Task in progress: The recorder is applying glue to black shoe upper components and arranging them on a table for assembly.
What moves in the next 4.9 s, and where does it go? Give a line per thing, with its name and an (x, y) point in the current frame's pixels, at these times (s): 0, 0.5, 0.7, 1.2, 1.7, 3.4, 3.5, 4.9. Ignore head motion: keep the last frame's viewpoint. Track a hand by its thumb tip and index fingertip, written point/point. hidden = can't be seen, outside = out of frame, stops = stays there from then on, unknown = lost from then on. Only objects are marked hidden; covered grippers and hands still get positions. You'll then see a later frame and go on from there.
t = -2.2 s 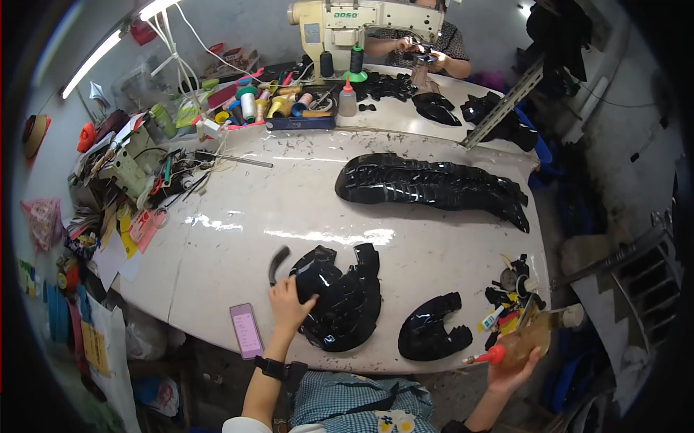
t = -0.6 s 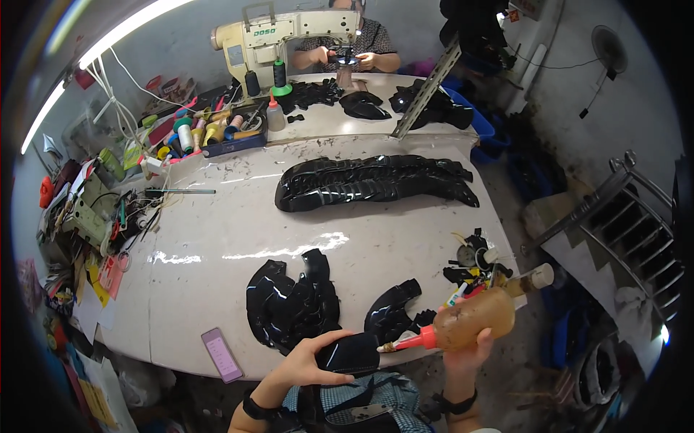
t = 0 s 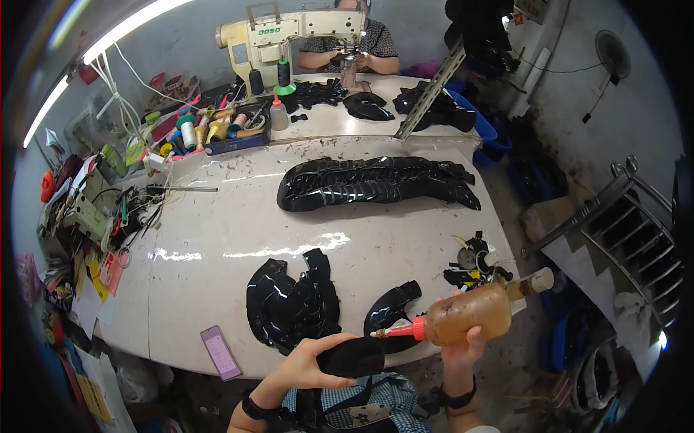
amber glue bottle with red nozzle: (464, 316) (470, 331) (470, 338) (460, 353) (476, 340) (464, 356) (466, 354) (489, 327)
glossy black shoe upper: (347, 359) (346, 360) (346, 360) (342, 356) (314, 329) (319, 320) (322, 319) (380, 314)
left hand: (354, 382)/(360, 339) (352, 381)/(359, 340) (353, 382)/(358, 340) (349, 379)/(353, 336) (327, 346)/(322, 304) (330, 334)/(324, 295) (332, 333)/(327, 295) (290, 329)/(263, 312)
right hand: (479, 331)/(474, 289) (484, 353)/(477, 305) (486, 362)/(479, 311) (459, 379)/(473, 324) (501, 353)/(479, 314) (467, 375)/(477, 331) (467, 370)/(483, 330) (511, 324)/(495, 311)

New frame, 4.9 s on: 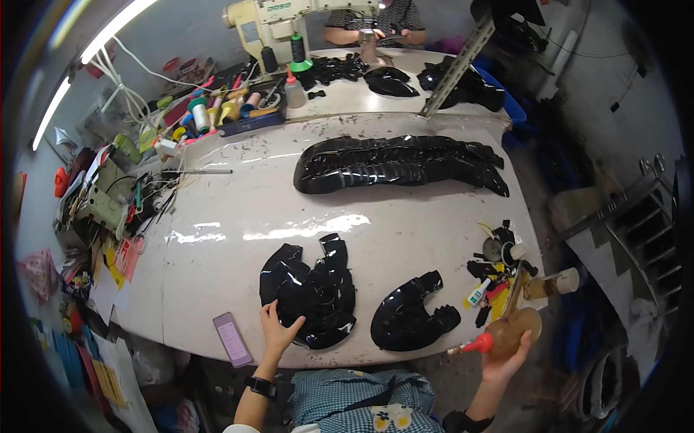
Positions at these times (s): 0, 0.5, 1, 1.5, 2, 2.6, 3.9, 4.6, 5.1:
amber glue bottle with red nozzle: (509, 333) (494, 328) (482, 321) (481, 328) (483, 340) (468, 358) (474, 360) (477, 370) (535, 361)
glossy black shoe upper: (296, 299) (279, 303) (338, 369) (340, 373) (339, 374) (332, 369) hidden (321, 319) (402, 315)
left hand: (303, 318)/(275, 300) (288, 317)/(276, 299) (339, 382)/(349, 334) (343, 386)/(353, 338) (343, 386)/(351, 339) (337, 380)/(344, 333) unknown
right hand: (531, 333)/(516, 316) (517, 327)/(501, 306) (505, 335)/(495, 295) (490, 351)/(496, 299) (496, 365)/(497, 309) (468, 384)/(487, 325) (479, 385)/(487, 327) (478, 395)/(490, 341) (553, 367)/(548, 346)

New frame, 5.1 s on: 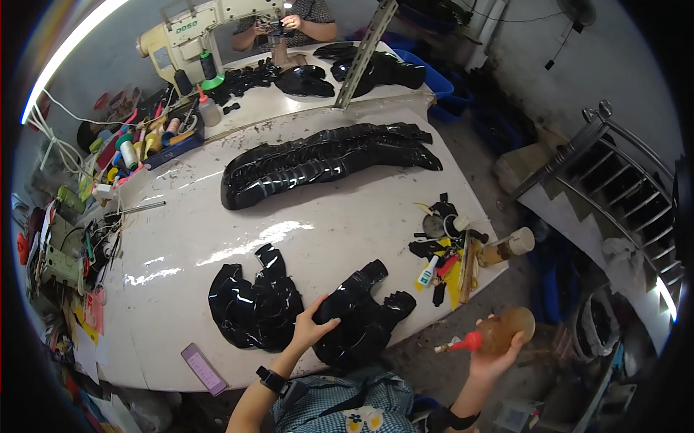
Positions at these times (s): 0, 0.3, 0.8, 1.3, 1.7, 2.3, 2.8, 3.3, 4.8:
amber glue bottle with red nozzle: (501, 332) (493, 336) (469, 323) (431, 329) (440, 327) (419, 325) (416, 317) (426, 324) (409, 342)
glossy black shoe upper: hidden hidden (251, 308) (230, 303) (256, 377) (281, 386) (282, 385) (282, 385) (256, 367)
left hand: (338, 321)/(326, 295) (348, 311)/(333, 288) (266, 319)/(237, 310) (231, 325)/(224, 328) (242, 336)/(243, 321) (280, 369)/(291, 350) (284, 368)/(296, 350) (284, 368)/(294, 349) (256, 342)/(262, 321)
right hand: (522, 334)/(511, 314) (515, 338)/(502, 320) (493, 320)/(472, 304) (454, 329)/(435, 306) (473, 326)/(450, 301) (439, 340)/(429, 289) (430, 337)/(427, 281) (445, 342)/(436, 290) (421, 360)/(412, 307)

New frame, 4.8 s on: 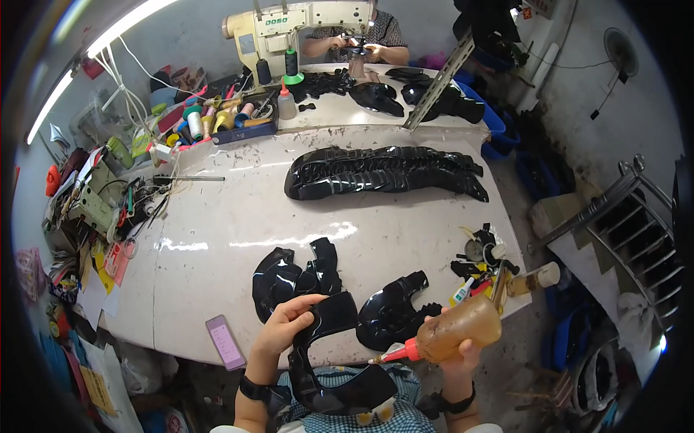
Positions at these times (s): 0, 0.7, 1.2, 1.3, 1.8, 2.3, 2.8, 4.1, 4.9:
amber glue bottle with red nozzle: (457, 330) (468, 341) (469, 344) (466, 345) (514, 336) (508, 347) (489, 324) (478, 310) (478, 333)
glossy black shoe upper: (304, 341) (302, 338) (303, 331) (306, 329) (374, 311) (381, 310) stops
glossy black shoe upper: hidden hidden hidden hidden hidden hidden (279, 284) (348, 354) (348, 350)
left hand: (314, 316)/(324, 298) (309, 310)/(317, 293) (308, 306)/(315, 289) (310, 305)/(318, 288) (359, 304)/(366, 294) (360, 301)/(360, 288) (289, 298)/(265, 284) (352, 376)/(360, 335) (353, 372)/(361, 333)
right hand: (467, 345)/(462, 302) (481, 356)/(476, 313) (477, 360)/(475, 318) (473, 359)/(472, 319) (535, 334)/(522, 321) (527, 345)/(513, 334) (510, 320)/(494, 310) (488, 328)/(487, 282) (488, 357)/(487, 305)

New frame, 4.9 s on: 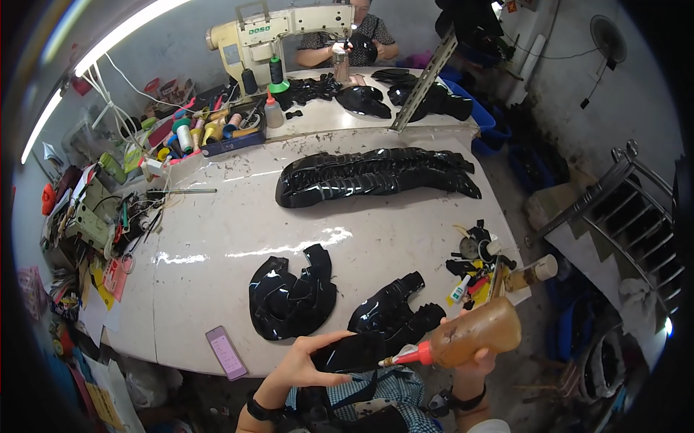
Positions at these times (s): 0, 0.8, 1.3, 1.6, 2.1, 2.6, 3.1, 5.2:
amber glue bottle with red nozzle: (472, 333) (469, 333) (453, 336) (452, 336) (460, 345) (460, 349) (490, 326) (459, 309)
glossy black shoe upper: (342, 356) (309, 329) (310, 334) (308, 331) (308, 327) (304, 323) (328, 314) (367, 309)
left hand: (348, 378)/(354, 338) (317, 350)/(310, 306) (318, 353)/(314, 310) (317, 352)/(315, 310) (315, 349)/(312, 306) (310, 345)/(305, 301) (333, 333)/(329, 298) (343, 378)/(341, 334)
right hand: (483, 357)/(480, 305) (493, 340)/(472, 306) (465, 346)/(454, 307) (464, 350)/(453, 311) (473, 356)/(461, 317) (472, 361)/(459, 321) (504, 333)/(498, 311) (474, 322)/(465, 282)

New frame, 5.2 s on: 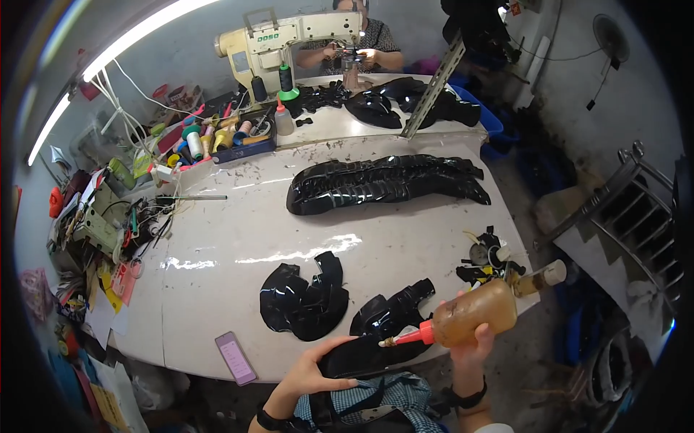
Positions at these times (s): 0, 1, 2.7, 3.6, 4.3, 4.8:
amber glue bottle with red nozzle: (472, 315) (479, 324) (477, 341) (487, 355) (488, 347) (473, 339)
glossy black shoe upper: (349, 359) (354, 360) (330, 334) (325, 327) (336, 313) (364, 318)
left hand: (356, 384)/(354, 341) (364, 384)/(363, 340) (344, 354)/(339, 309) (339, 349)/(334, 304) (348, 330)/(340, 299) (361, 333)/(350, 312)
right hand: (486, 328)/(478, 288) (488, 342)/(489, 297) (488, 360)/(481, 311) (494, 374)/(497, 322) (512, 346)/(488, 328) (487, 336)/(467, 331)

